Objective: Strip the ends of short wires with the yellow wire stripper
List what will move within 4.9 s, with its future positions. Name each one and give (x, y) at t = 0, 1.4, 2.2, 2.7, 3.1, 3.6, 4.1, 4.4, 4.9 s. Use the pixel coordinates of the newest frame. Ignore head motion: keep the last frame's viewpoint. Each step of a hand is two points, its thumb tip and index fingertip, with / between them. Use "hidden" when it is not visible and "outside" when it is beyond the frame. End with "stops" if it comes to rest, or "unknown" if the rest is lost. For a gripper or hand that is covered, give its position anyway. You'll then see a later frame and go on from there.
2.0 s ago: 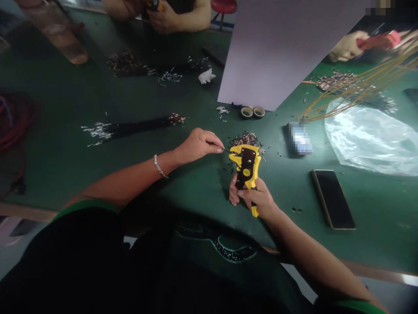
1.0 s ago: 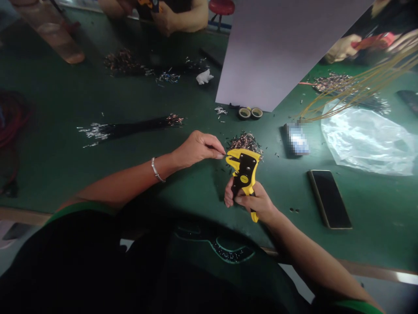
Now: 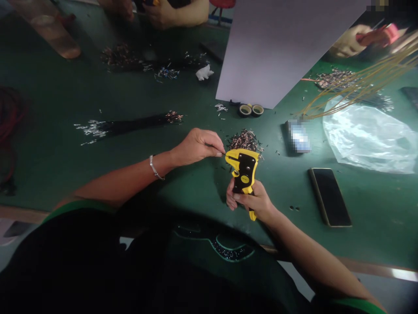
yellow and black wire stripper: (245, 177) (240, 169) (258, 158) (265, 154) (265, 153) (263, 153) (261, 153) stops
short black wire: (225, 154) (221, 149) (216, 142) (210, 133) (210, 137) (210, 137) (210, 137) (210, 137) (213, 141)
left hand: (222, 155)/(225, 156) (218, 149)/(222, 149) (215, 145)/(215, 143) (206, 137)/(210, 133) (206, 138)/(210, 137) (205, 139)/(210, 138) (206, 138)/(211, 138) (207, 140)/(210, 137) (210, 144)/(214, 141)
right hand: (232, 196)/(232, 190) (230, 190)/(232, 182) (255, 178)/(244, 168) (262, 170)/(250, 161) (260, 169)/(252, 161) (258, 169)/(250, 162) (255, 171)/(247, 162) (255, 172)/(245, 163) (255, 174)/(243, 163)

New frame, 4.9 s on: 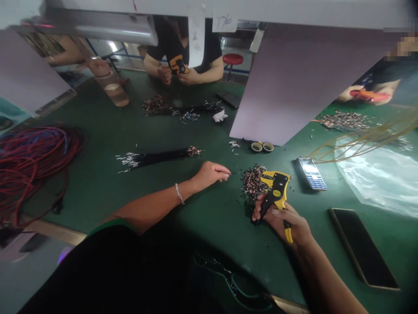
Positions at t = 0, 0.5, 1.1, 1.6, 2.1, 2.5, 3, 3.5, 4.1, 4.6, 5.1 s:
yellow and black wire stripper: (277, 193) (277, 196) (273, 206) (271, 208) (270, 209) (271, 208) (285, 205) (293, 202) (268, 211) (264, 213) (264, 214)
short black wire: (231, 174) (236, 181) (238, 187) (238, 183) (239, 172) (240, 178) (250, 211) (249, 207) (242, 185) (239, 183) (239, 183)
left hand: (228, 177)/(231, 174) (233, 185)/(236, 182) (237, 189)/(238, 188) (235, 187)/(238, 184) (234, 178)/(239, 173) (237, 183)/(241, 181) (246, 213)/(251, 214) (247, 210)/(249, 210) (238, 184)/(238, 185) (234, 180)/(236, 182) (234, 181)/(237, 184)
right hand: (273, 211)/(261, 199) (271, 215)/(261, 200) (262, 223)/(258, 205) (261, 226)/(256, 208) (261, 227)/(254, 210) (262, 227)/(255, 210) (265, 224)/(258, 218) (268, 221)/(262, 209) (258, 231)/(251, 211) (254, 233)/(246, 215) (255, 234)/(247, 216)

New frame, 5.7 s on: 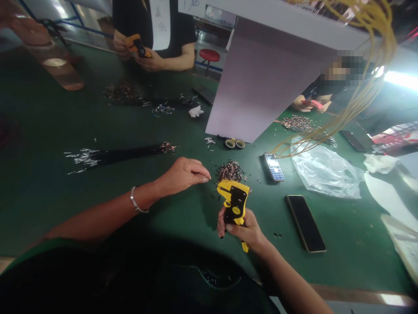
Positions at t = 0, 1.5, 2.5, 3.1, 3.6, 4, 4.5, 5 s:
right hand: (226, 227)/(222, 218) (219, 219)/(222, 217) (224, 226)/(221, 215) (223, 226)/(221, 218) (221, 225)/(221, 221) (220, 226)/(221, 223) (221, 223)/(223, 221) (224, 223)/(226, 218)

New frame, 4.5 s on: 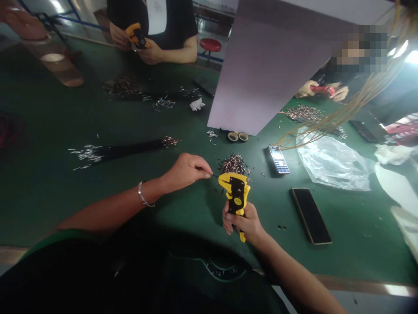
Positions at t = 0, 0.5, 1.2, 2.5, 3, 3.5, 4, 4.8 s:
yellow and black wire stripper: (238, 200) (242, 196) (244, 189) (225, 205) stops
short black wire: (214, 175) (216, 176) (213, 171) (225, 190) (224, 194) (224, 195) (225, 193) (229, 194)
left hand: (210, 175)/(212, 177) (209, 179)/(209, 180) (208, 170)/(210, 174) (218, 190)/(223, 192) (221, 198)/(220, 203) (219, 197)/(221, 203) (220, 195)/(219, 198) (226, 195)/(223, 196)
right hand: (225, 216)/(227, 214) (228, 216)/(229, 211) (236, 198)/(238, 190) (232, 195)/(227, 198) (232, 192)/(227, 197) (233, 190)/(229, 195) (232, 190)/(228, 195) (236, 189)/(234, 188)

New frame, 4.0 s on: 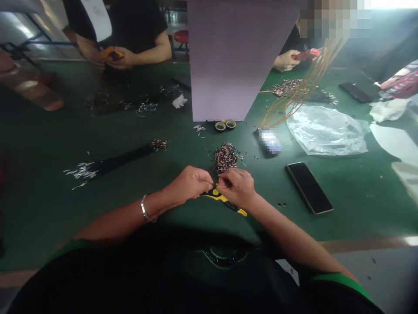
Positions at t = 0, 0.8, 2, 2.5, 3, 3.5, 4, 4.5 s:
yellow and black wire stripper: (218, 194) (218, 194) (218, 194) (218, 194) (218, 194) (217, 193) (223, 187) (235, 181)
short black wire: (215, 183) (217, 183) (217, 184) (215, 186) (212, 184) (208, 176) (205, 174) (206, 169)
left hand: (211, 186)/(210, 189) (214, 185)/(212, 186) (213, 186)/(212, 188) (213, 190)/(211, 193) (212, 185)/(210, 186) (207, 178)/(207, 179) (204, 175)/(204, 176) (202, 171)/(204, 170)
right hand: (222, 179)/(219, 185) (222, 177)/(221, 176) (225, 182)/(225, 183) (223, 181)/(223, 182) (228, 174)/(227, 177) (223, 196)/(222, 188) (232, 197)/(228, 183) (240, 196)/(234, 177)

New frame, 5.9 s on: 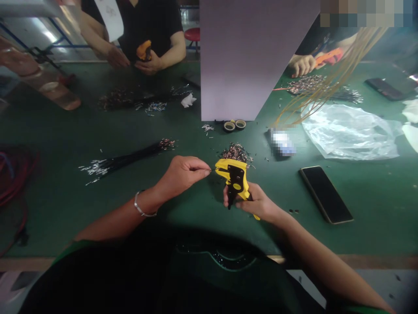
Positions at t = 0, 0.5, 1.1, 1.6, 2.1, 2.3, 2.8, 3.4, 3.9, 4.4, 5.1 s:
left hand: (209, 172)/(211, 174) (209, 171)/(213, 174) (210, 172)/(214, 176) (209, 172)/(214, 175) (210, 171)/(214, 174) (209, 170)/(213, 174) (208, 167)/(211, 171) (210, 166)/(211, 165) (215, 172)/(214, 167) (216, 175)/(214, 170) (215, 176)/(215, 170)
right hand: (236, 207)/(228, 195) (232, 207)/(227, 200) (232, 208)/(228, 202) (231, 208)/(231, 204) (229, 207)/(232, 205) (225, 207)/(232, 206) (231, 199)/(234, 196) (231, 208)/(226, 200) (229, 211)/(223, 201) (228, 207)/(225, 202) (227, 205)/(230, 204)

